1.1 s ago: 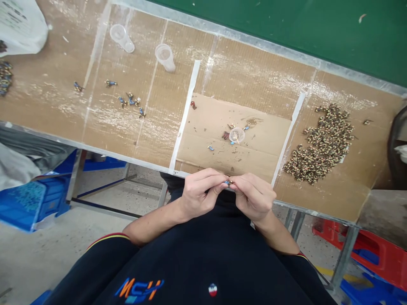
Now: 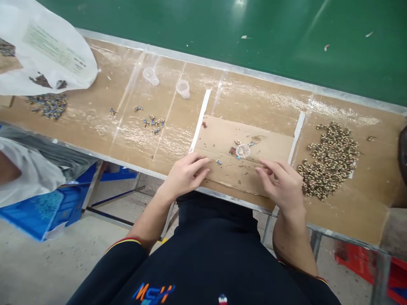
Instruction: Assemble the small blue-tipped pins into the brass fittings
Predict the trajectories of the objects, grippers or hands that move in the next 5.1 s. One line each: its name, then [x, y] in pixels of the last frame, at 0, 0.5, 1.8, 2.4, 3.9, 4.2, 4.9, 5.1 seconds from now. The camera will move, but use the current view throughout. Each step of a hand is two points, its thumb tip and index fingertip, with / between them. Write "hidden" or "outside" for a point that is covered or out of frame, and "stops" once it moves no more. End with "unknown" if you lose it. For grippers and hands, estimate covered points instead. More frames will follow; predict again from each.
small blue-tipped pin: [219, 162] hidden [241, 183] [241, 183] [215, 175] [212, 173] [217, 172] [227, 178]
thin wooden stick: [252, 161] hidden [256, 185] [252, 186] [259, 164] hidden hidden hidden
left hand: [206, 169]/[211, 163] [217, 161]/[219, 164] [243, 184]/[242, 184] [242, 185]/[242, 186] [215, 174]/[212, 173] [214, 171]/[210, 170] [218, 174]/[217, 169] [229, 179]/[229, 177]
right hand: [257, 169]/[255, 163] [244, 158]/[243, 159] [272, 182]/[271, 191] [265, 182]/[263, 192] [275, 161]/[273, 151] [351, 178]/[343, 169] [307, 164]/[304, 165] [299, 174]/[301, 175]

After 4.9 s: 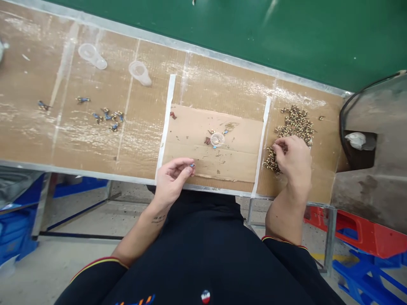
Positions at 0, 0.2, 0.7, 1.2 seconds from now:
small blue-tipped pin: [192, 165] [202, 170] [210, 179] [211, 180]
left hand: [193, 167]/[192, 162] [204, 170]/[205, 168] [209, 178]/[211, 178] [210, 180]/[211, 179]
right hand: [276, 146]/[274, 147] [268, 156]/[271, 157] [219, 182]/[216, 186] [217, 184]/[213, 189]

